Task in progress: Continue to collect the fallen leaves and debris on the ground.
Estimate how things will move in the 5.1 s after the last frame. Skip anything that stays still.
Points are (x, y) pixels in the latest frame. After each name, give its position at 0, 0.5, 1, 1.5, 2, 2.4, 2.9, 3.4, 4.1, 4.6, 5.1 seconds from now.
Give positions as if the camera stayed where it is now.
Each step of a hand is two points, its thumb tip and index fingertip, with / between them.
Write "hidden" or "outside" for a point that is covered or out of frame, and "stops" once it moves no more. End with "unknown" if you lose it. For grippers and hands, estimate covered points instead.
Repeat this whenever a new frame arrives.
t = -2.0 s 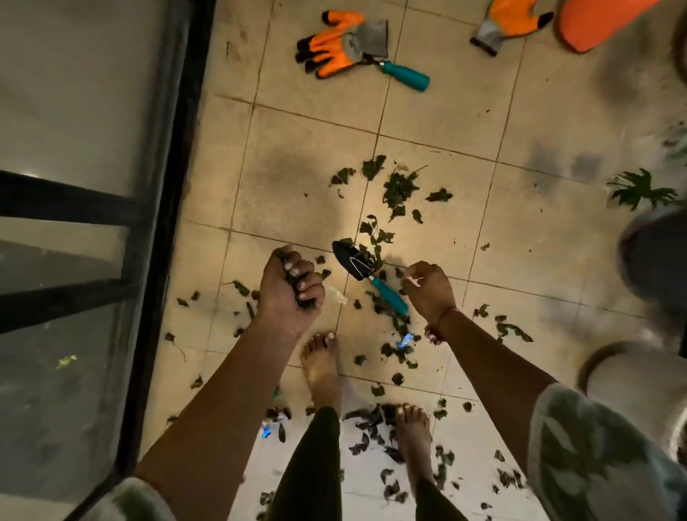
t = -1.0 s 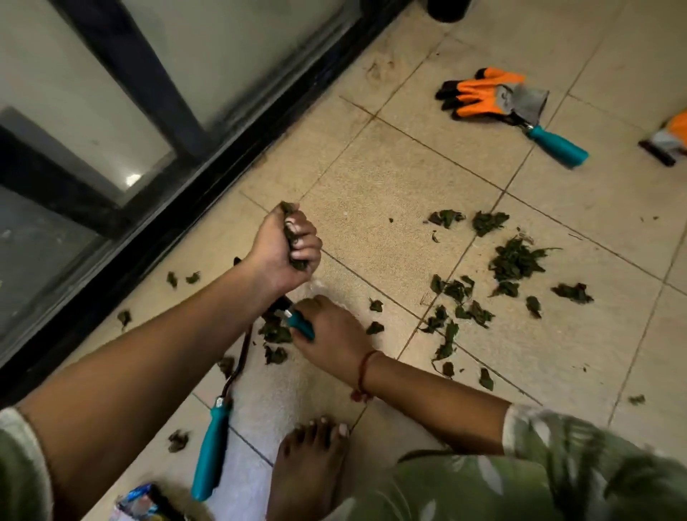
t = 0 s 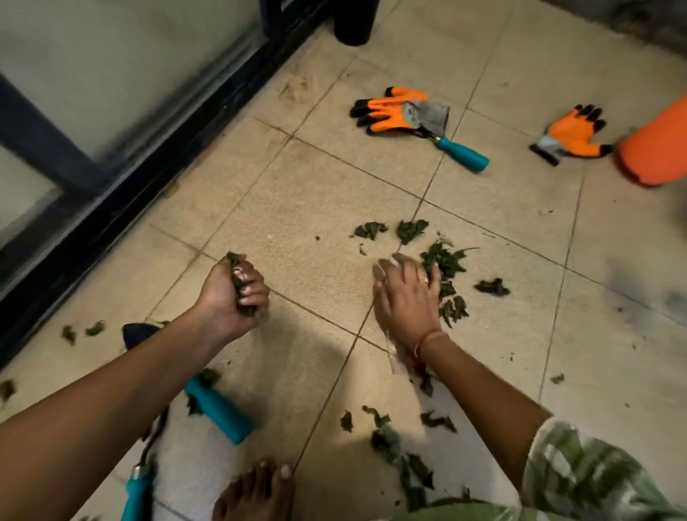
bunch of fallen leaves and debris: (240, 286) (253, 276) (241, 277) (265, 276) (287, 283) (280, 283) (283, 278) (357, 252) (429, 265) (431, 271) (413, 283)
clear plastic wrapper strip: (242, 322) (242, 322) (242, 322) (242, 322) (399, 373) (427, 281) (456, 243) (438, 226) (420, 246) hidden hidden
left hand: (250, 261)/(234, 276) (266, 253)/(251, 266) (255, 254)/(240, 268) (280, 254)/(265, 265) (301, 261)/(287, 272) (294, 261)/(280, 273) (297, 256)/(283, 268) (368, 232)/(364, 242) (419, 242)/(446, 249) (430, 245)/(456, 249) (415, 266)/(439, 258)
right hand: (381, 283)/(384, 261) (384, 239)/(386, 235) (338, 242)/(332, 214) (499, 258)/(515, 243) (379, 386)/(396, 325) (412, 283)/(445, 230) (436, 244)/(447, 242) (440, 216)/(441, 226) (426, 241)/(438, 265) (430, 263)/(425, 236) (393, 286)/(421, 224)

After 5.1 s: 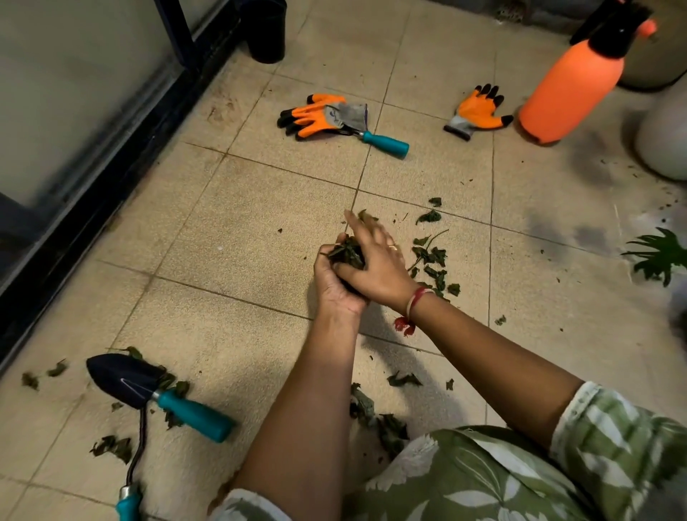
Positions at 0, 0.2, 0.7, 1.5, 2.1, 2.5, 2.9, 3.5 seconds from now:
bunch of fallen leaves and debris: (349, 258) (349, 257) (348, 260) (354, 297) (330, 280) (336, 287) (317, 291) (309, 291)
right hand: (333, 264)/(347, 207) (333, 245)/(345, 210) (350, 239)/(350, 198) (421, 298)/(470, 278) (386, 234)/(425, 200) (352, 228)/(367, 207) (345, 246)/(353, 242) (338, 294)/(331, 253)

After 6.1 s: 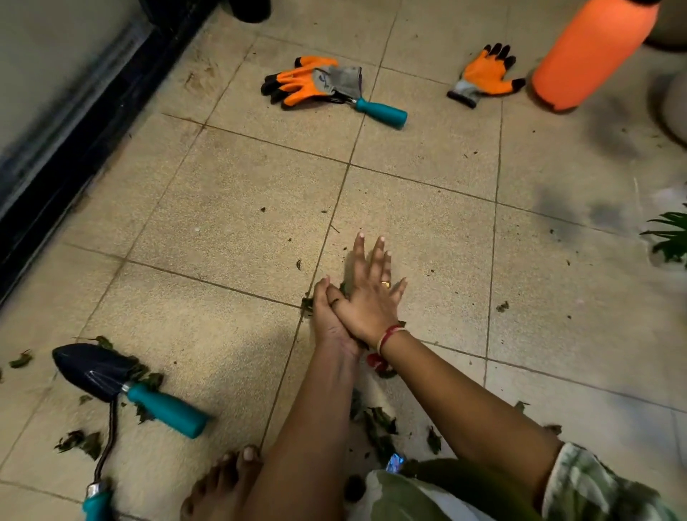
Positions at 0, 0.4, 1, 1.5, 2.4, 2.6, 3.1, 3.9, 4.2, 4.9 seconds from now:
bunch of fallen leaves and debris: (333, 299) (373, 307) (304, 274) (311, 259) (424, 303) (430, 309) (400, 309) (373, 321) (357, 314) (324, 320)
right hand: (325, 282)/(363, 232) (439, 271)/(453, 253) (328, 393)/(319, 364) (357, 425)/(354, 414) (544, 470)/(563, 444) (564, 490)/(608, 472) (571, 409)/(612, 393) (433, 505)/(463, 418) (399, 432)/(416, 345) (329, 411)/(343, 378)

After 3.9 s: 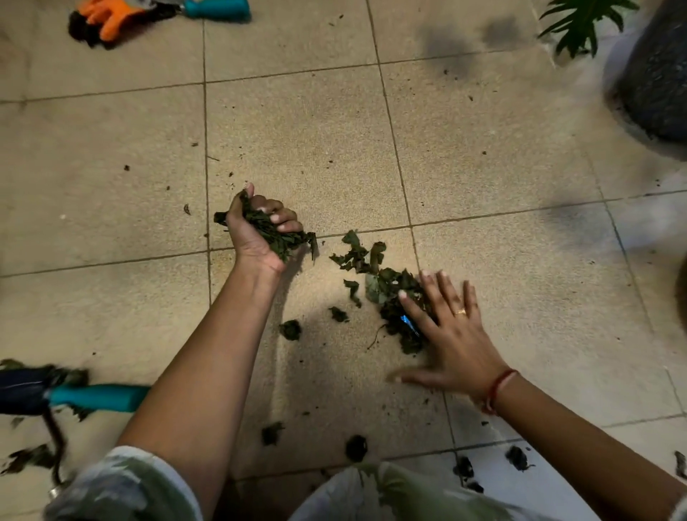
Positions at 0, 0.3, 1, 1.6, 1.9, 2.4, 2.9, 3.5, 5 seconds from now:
bunch of fallen leaves and debris: (268, 229) (247, 228) (215, 248) (175, 256) (178, 265) (327, 276) (354, 246) (346, 270) (300, 291)
left hand: (254, 187)/(256, 212) (232, 188)/(232, 213) (197, 210)/(201, 233) (150, 216)/(151, 241) (150, 228)/(153, 249) (316, 233)/(329, 243) (342, 199)/(378, 211) (374, 240)/(389, 234) (324, 274)/(328, 263)
right hand: (391, 375)/(400, 288) (339, 326)/(328, 238) (267, 335)/(269, 299) (245, 344)/(242, 323) (260, 305)/(275, 298) (345, 167)/(348, 192) (356, 207)/(353, 227) (337, 249)/(336, 176) (358, 247)/(358, 243)

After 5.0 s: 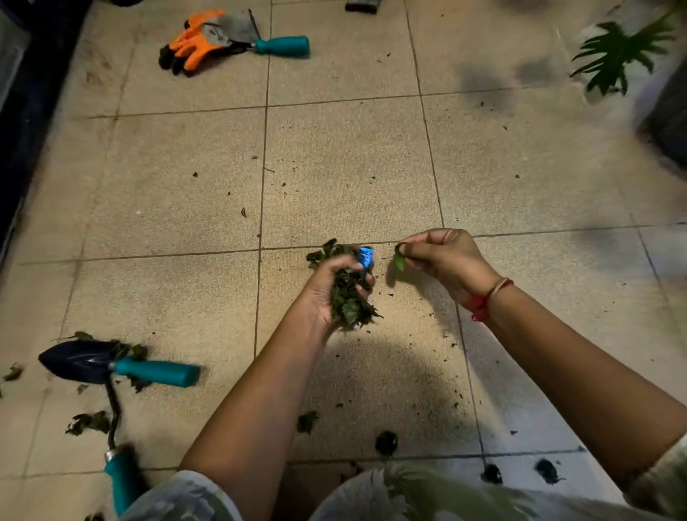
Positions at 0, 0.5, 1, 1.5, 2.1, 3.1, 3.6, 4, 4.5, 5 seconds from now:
bunch of fallen leaves and debris: (343, 288) (366, 271) (286, 223) (299, 221) (238, 229) (122, 217) (118, 222) (111, 220) (136, 235) (206, 232)
left hand: (368, 273)/(369, 266) (392, 231)/(398, 239) (300, 190)/(298, 189) (333, 218)/(330, 227) (267, 208)/(278, 220) (121, 184)/(126, 191) (117, 190)/(119, 190) (104, 189)/(113, 194) (128, 202)/(139, 207) (214, 199)/(217, 207)
right hand: (399, 252)/(399, 248) (381, 230)/(379, 220) (372, 340)/(350, 320) (359, 248)/(353, 244) (276, 205)/(277, 192) (219, 207)/(223, 176) (179, 236)/(173, 211) (260, 345)/(235, 300) (286, 309)/(256, 307) (304, 239)/(291, 236)

